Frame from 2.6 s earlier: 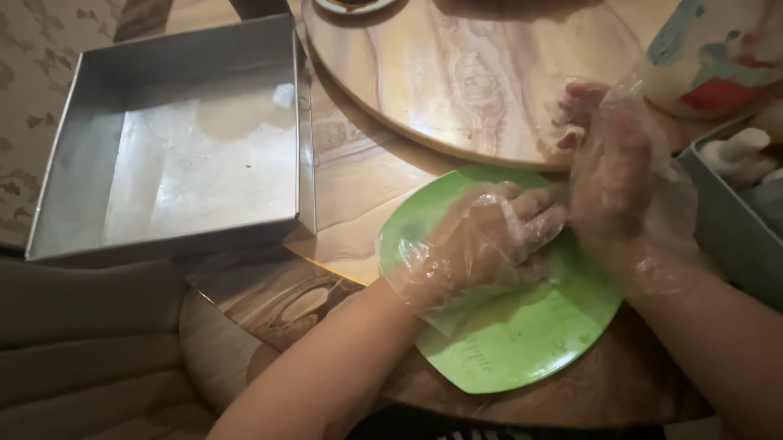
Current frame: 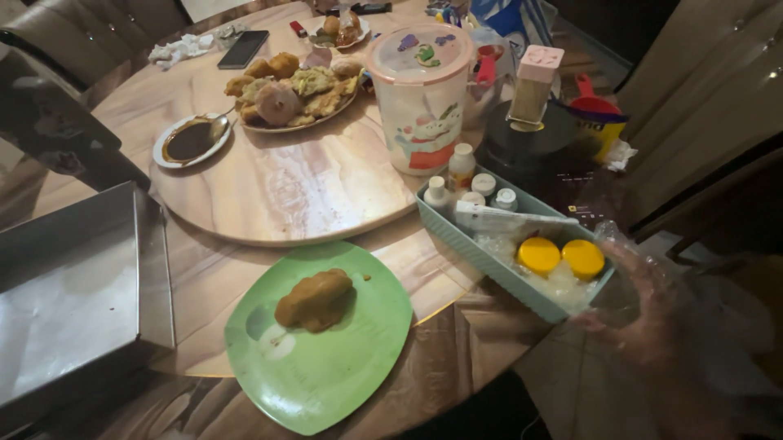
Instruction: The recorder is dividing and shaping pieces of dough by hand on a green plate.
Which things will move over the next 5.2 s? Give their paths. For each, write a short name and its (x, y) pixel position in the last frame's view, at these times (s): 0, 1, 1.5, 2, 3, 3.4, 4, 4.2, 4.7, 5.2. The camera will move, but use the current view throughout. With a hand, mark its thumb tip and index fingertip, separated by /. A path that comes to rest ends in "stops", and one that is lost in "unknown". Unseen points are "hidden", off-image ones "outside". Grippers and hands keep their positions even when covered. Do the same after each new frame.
lump of brown dough: (316, 301) (316, 301) (316, 301) (316, 301) (316, 293) (309, 301) (233, 332) (233, 332) (279, 317) (300, 311)
right hand: (568, 321)/(604, 249) (665, 230)/(634, 216) (640, 219)/(651, 181) (652, 216)/(656, 180) (645, 216)/(617, 211) (672, 221)/(635, 204) (420, 380)/(399, 321) (260, 348)/(224, 309) (258, 348)/(259, 310) (288, 318)/(294, 315)

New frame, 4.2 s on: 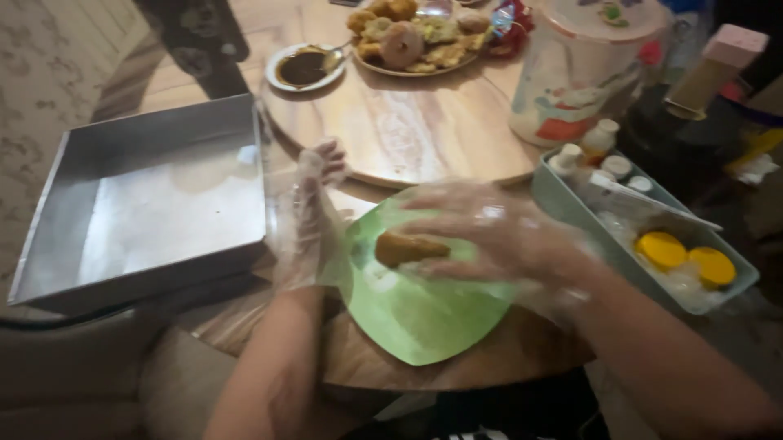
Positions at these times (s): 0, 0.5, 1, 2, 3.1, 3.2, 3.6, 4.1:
lump of brown dough: (411, 251) (407, 257) (419, 258) (472, 260) (451, 280) (448, 280) (419, 243) (422, 252)
left hand: (314, 167)/(324, 139) (354, 173)/(368, 163) (369, 168)/(377, 159) (367, 187)/(386, 173) (374, 185)/(388, 187) (372, 185)/(388, 191) (365, 184)/(381, 191) (376, 192)/(385, 185)
right hand: (420, 273)/(399, 230) (381, 280)/(381, 248) (401, 263)/(410, 261) (443, 252)/(468, 249) (423, 254)/(431, 262) (422, 250)/(430, 253) (432, 209)/(429, 212) (439, 215)/(422, 234)

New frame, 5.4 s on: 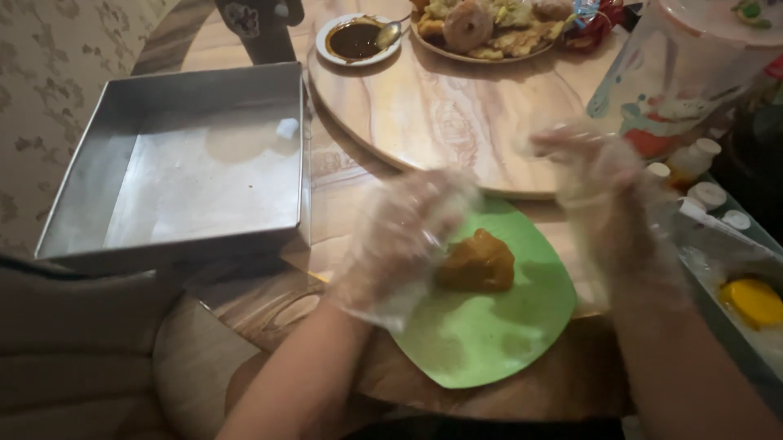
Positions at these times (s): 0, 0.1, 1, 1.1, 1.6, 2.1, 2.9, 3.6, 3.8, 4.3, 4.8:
lump of brown dough: (477, 264) (478, 265) (481, 270) (471, 259) (455, 261) (460, 268) (475, 242) (455, 262) (458, 264) (453, 264) (452, 260)
left hand: (473, 205)/(477, 191) (512, 277)/(509, 272) (491, 238)/(520, 206) (400, 176)/(453, 157) (394, 150)/(419, 150) (406, 159)/(432, 155) (412, 145)/(432, 163) (398, 140)/(424, 158) (405, 159)/(431, 160) (401, 162)/(428, 160) (409, 165)/(429, 155)
right hand: (626, 181)/(551, 145) (624, 171)/(565, 146) (580, 160)/(530, 158) (543, 167)/(523, 169) (429, 282)/(425, 264) (426, 267)/(438, 269) (461, 214)/(485, 231) (438, 264)/(437, 241) (434, 261)/(445, 254) (420, 255)/(452, 263) (427, 270)/(425, 220)

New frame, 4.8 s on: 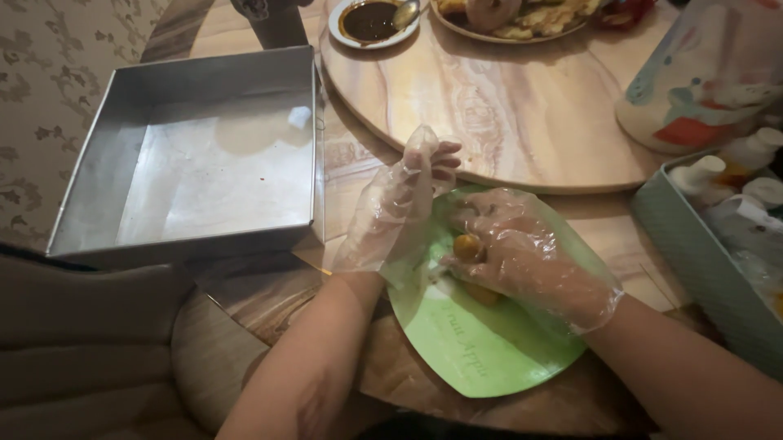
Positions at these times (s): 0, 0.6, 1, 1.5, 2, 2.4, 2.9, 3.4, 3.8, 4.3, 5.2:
lump of brown dough: (475, 263) (475, 262) (473, 266) (481, 271) (483, 273) (482, 267) (473, 270) (479, 280) (482, 273) (494, 283) (462, 266)
left hand: (430, 159)/(452, 148) (428, 149)/(462, 158) (441, 136)/(444, 160) (440, 137)/(445, 149) (439, 156)/(462, 159) (434, 156)/(460, 159) (437, 162)/(457, 157) (434, 160)/(460, 161) (435, 155)/(459, 156) (425, 134)/(460, 161) (425, 164)/(455, 156)
right hand: (447, 273)/(445, 218) (452, 246)/(439, 231) (450, 249)/(454, 257) (485, 283)/(459, 256) (471, 313)/(437, 247) (464, 289)/(454, 245) (455, 265)/(462, 276) (447, 285)/(444, 272) (443, 260)/(470, 261) (466, 226)/(467, 247) (460, 279)/(481, 267)

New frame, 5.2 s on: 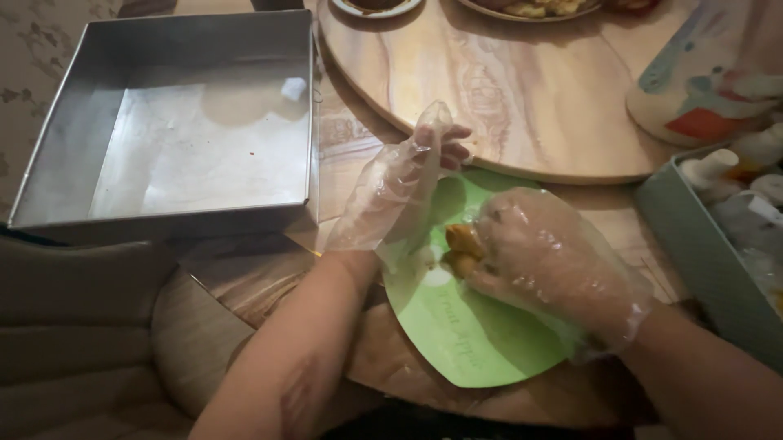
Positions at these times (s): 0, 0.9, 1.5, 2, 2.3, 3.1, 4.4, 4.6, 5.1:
lump of brown dough: (464, 249) (470, 246) (455, 236) (465, 243) (463, 242) (465, 241) (471, 243) (471, 244) (463, 228)
left hand: (434, 138)/(463, 132) (443, 123)/(466, 132) (444, 134)/(469, 134) (439, 136)/(467, 142) (436, 138)/(464, 140) (428, 125)/(467, 134) (431, 118)/(473, 126) (429, 119)/(470, 128) (447, 129)/(471, 137)
right hand: (461, 263)/(483, 252) (488, 306)/(509, 233) (473, 242)/(491, 249) (495, 293)/(494, 210) (510, 284)/(517, 259) (518, 256)/(506, 242) (521, 263)/(526, 255) (525, 259)/(531, 261) (499, 257)/(497, 232)

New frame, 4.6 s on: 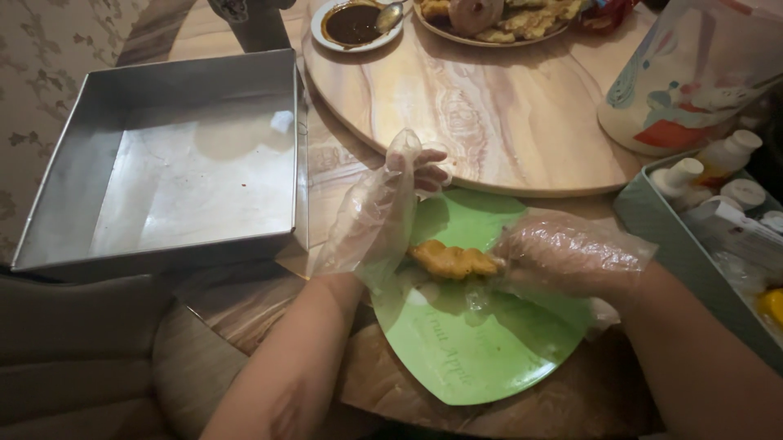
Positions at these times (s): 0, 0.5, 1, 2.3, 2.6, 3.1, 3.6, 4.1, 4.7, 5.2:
lump of brown dough: (455, 260) (448, 245) (443, 226) (403, 255) (406, 253) (493, 241) (450, 251) (445, 239) (453, 233) (466, 230)
left hand: (402, 144)/(444, 150) (417, 153)/(445, 158) (413, 153)/(441, 161) (375, 135)/(418, 134) (387, 133)/(427, 137) (389, 138)/(430, 144) (387, 139)/(429, 146) (386, 144)/(422, 145) (393, 143)/(431, 143) (542, 315)/(548, 216)
right hand: (508, 272)/(514, 274) (484, 271)/(482, 247) (471, 214)/(469, 191) (433, 276)/(415, 238) (448, 262)/(440, 236) (522, 256)/(515, 241) (435, 279)/(424, 211) (430, 254)/(444, 236) (426, 284)/(424, 193) (562, 188)/(561, 119)

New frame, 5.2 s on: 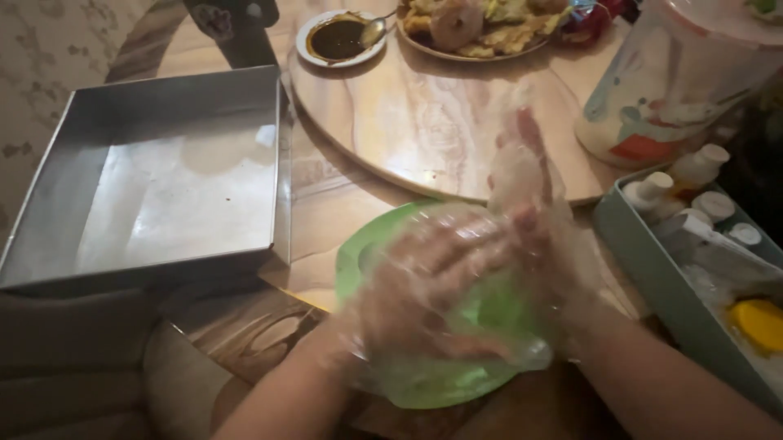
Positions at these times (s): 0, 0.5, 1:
lump of brown dough: (436, 245) (449, 242) (462, 259)
left hand: (507, 330)/(509, 233) (496, 288)/(503, 299) (494, 280)/(493, 233)
right hand: (517, 207)/(520, 137) (518, 193)/(584, 101) (531, 181)/(564, 131)

